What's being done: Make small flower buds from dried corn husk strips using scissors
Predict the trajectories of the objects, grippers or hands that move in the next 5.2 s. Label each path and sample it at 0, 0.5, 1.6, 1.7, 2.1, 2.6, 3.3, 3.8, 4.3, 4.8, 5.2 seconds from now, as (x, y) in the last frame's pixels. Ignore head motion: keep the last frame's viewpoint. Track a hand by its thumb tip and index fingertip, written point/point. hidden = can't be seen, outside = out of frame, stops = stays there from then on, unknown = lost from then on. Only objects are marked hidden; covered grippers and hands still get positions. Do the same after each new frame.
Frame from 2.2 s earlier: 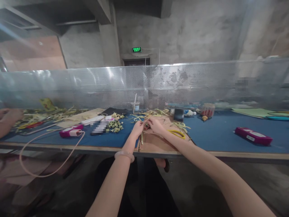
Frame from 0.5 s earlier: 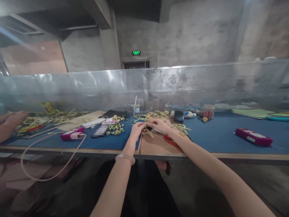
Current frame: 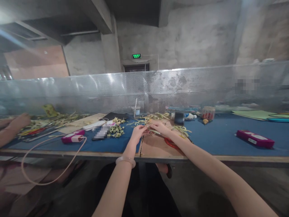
right hand: (149, 126)/(148, 130) (149, 131)/(146, 130) (148, 131)/(147, 131) (148, 130)/(148, 131) (150, 127)/(150, 129) (151, 126)/(151, 126) (150, 126)/(150, 125) (149, 126)/(150, 126) (149, 129)/(145, 121) (148, 129)/(147, 116) (148, 127)/(145, 122)

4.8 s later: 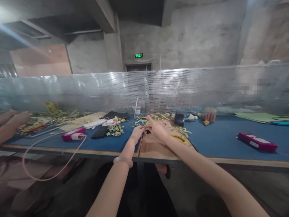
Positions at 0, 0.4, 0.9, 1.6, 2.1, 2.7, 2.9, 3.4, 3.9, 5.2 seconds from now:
right hand: (148, 128)/(147, 116) (148, 127)/(145, 122) (148, 126)/(147, 123) (150, 127)/(147, 122) (150, 124)/(147, 118) (149, 125)/(147, 126) (149, 126)/(147, 127) (149, 126)/(147, 128) (148, 127)/(148, 129) (150, 128)/(152, 131)

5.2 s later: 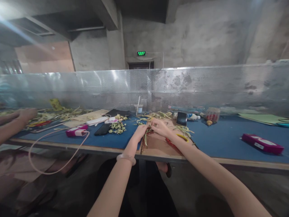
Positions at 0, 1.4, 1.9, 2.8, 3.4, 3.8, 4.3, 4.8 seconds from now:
right hand: (152, 127)/(155, 129) (157, 120)/(157, 123) (154, 122)/(153, 120) (154, 122)/(153, 121) (154, 124)/(151, 122) (155, 125)/(151, 122) stops

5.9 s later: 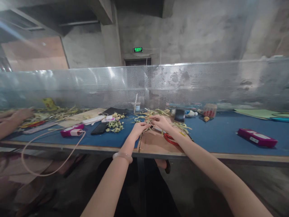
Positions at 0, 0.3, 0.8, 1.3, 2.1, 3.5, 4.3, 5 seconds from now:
bunch of dried corn husk strips: (149, 122) (149, 122) (148, 122) (148, 122) (153, 115) (153, 113) (154, 113) (157, 113)
left hand: (151, 126)/(150, 127) (152, 127)/(150, 128) (149, 124)/(147, 118) (149, 124)/(148, 120) (155, 118)/(153, 115) (155, 116)/(155, 113) (157, 118)/(156, 115) (156, 117)/(157, 116)
right hand: (153, 122)/(149, 119) (153, 123)/(149, 120) (149, 132)/(146, 115) (148, 125)/(149, 115) (154, 115)/(156, 119) (157, 112)/(156, 112) (156, 112)/(158, 109) (162, 108)/(160, 109)

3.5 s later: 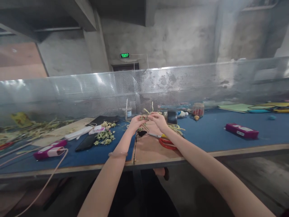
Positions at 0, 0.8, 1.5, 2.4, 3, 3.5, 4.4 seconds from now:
right hand: (149, 117)/(148, 117) (149, 117)/(150, 114) (154, 113)/(152, 113) (150, 115)/(148, 115) (148, 118)/(148, 120) (147, 119)/(147, 122) (146, 121)/(145, 122)

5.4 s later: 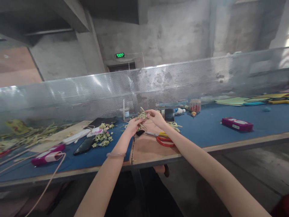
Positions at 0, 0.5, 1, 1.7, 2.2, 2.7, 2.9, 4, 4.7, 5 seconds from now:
left hand: (144, 120)/(144, 119) (146, 122)/(146, 121) (145, 127)/(148, 124) (142, 124)/(143, 121) (144, 125)/(143, 116) (145, 128)/(144, 114) (145, 129)/(145, 114) (143, 126)/(142, 113) (138, 122)/(139, 114) (138, 121)/(139, 115)
right hand: (147, 117)/(145, 112) (148, 119)/(143, 112) (150, 123)/(144, 112) (151, 122)/(147, 110) (151, 122)/(147, 109) (152, 122)/(150, 109) (153, 122)/(150, 108) (154, 123)/(149, 109) (152, 120)/(149, 108) (152, 119)/(149, 109)

